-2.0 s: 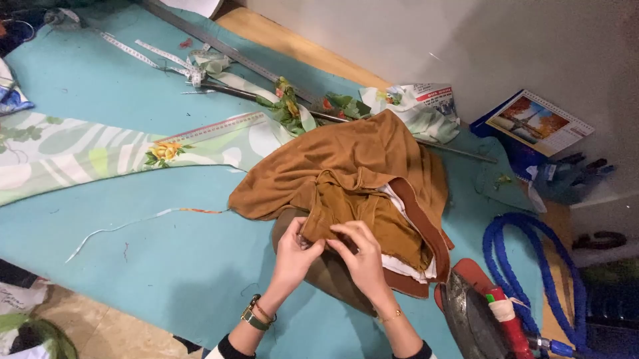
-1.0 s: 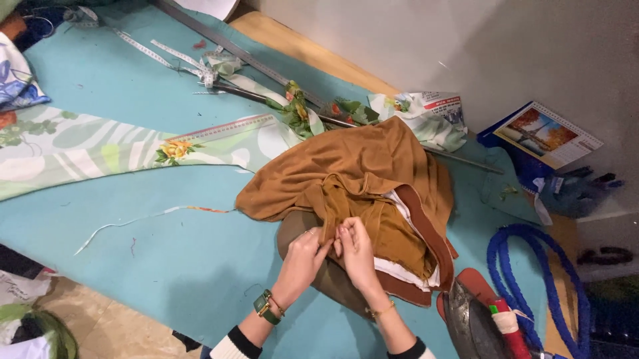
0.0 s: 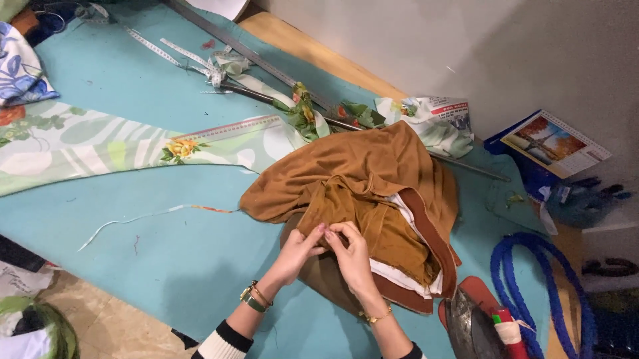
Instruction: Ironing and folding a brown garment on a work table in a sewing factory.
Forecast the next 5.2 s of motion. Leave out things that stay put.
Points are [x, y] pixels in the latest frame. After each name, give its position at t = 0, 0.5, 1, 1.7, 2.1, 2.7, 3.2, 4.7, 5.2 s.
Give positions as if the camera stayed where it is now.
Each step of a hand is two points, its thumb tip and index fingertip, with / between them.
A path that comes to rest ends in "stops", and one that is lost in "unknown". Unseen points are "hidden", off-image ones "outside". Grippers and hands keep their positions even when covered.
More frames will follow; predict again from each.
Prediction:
brown garment: [363, 205] [361, 204] [359, 199] [410, 138] [364, 185] [362, 178] [363, 178] [360, 183] [358, 181]
left hand: [325, 227]/[328, 241] [320, 223]/[317, 209] [283, 198]/[306, 190] [314, 163]/[315, 146] [284, 239]/[278, 240] [329, 242]/[330, 236] [336, 227]/[326, 226] [343, 292]/[346, 254] [347, 278]/[341, 238]
right hand: [328, 231]/[324, 233] [357, 288]/[373, 263] [433, 299]/[416, 270] [530, 218]/[503, 202] [455, 291]/[438, 267] [418, 264]/[410, 258] [423, 248]/[424, 237] [362, 263]/[368, 236] [367, 265]/[372, 240]

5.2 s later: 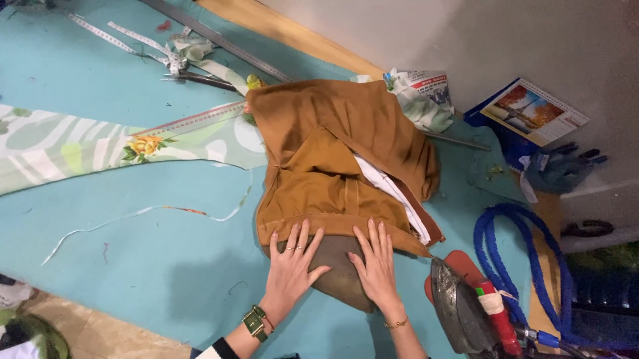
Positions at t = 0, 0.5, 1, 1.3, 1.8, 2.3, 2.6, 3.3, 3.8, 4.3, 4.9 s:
steam iron with red handle and blue hose: [471, 311] [471, 311] [471, 311] [471, 311] [476, 317] [459, 294] [410, 264] [377, 255] [348, 252] [332, 251] [346, 250]
left hand: [332, 267]/[322, 228] [350, 265]/[340, 224] [371, 273]/[366, 231] [371, 272]/[367, 231] [372, 271]/[367, 231] [371, 272]/[366, 229] [370, 269]/[353, 234] [313, 244]/[311, 216] [278, 229]/[273, 207] [270, 232]/[266, 218] [278, 227]/[273, 225]
right hand: [351, 252]/[355, 226] [365, 253]/[370, 228] [367, 257]/[371, 232] [382, 266]/[389, 240] [481, 302]/[491, 291] [473, 295]/[489, 266] [408, 260]/[413, 238] [374, 256]/[379, 234] [342, 260]/[347, 233] [326, 253]/[341, 238] [340, 261]/[349, 233]

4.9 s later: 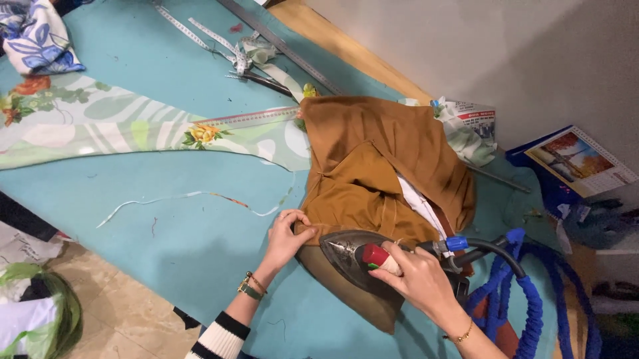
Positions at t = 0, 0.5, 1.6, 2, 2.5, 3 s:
steam iron with red handle and blue hose: [379, 264] [372, 257] [373, 265] [375, 261] [374, 260] [364, 253]
left hand: [314, 230]/[308, 227] [301, 222]/[302, 218] [315, 232]/[316, 227] [317, 226]/[315, 227] [316, 230]/[313, 227] [308, 219]/[309, 214]
right hand: [374, 274]/[385, 248] [357, 253]/[375, 239] [368, 271]/[381, 251] [368, 271]/[379, 251] [366, 272]/[378, 251] [353, 252]/[372, 241]

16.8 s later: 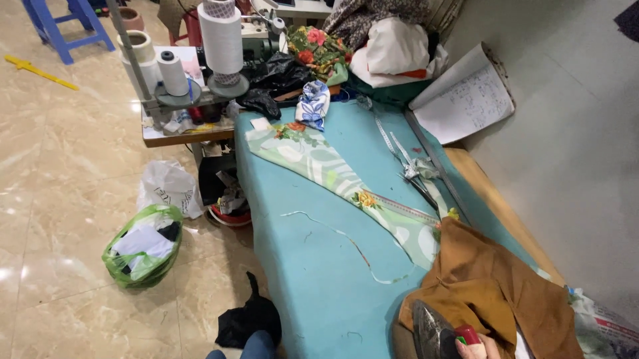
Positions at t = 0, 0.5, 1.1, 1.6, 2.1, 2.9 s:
brown garment: [489, 294] [489, 294] [489, 294] [508, 304] [505, 302] [501, 308]
steam iron with red handle and blue hose: [447, 339] outside [464, 355] outside outside outside
right hand: [454, 338]/[469, 334] [459, 343]/[472, 336] [454, 338]/[471, 339] outside outside outside

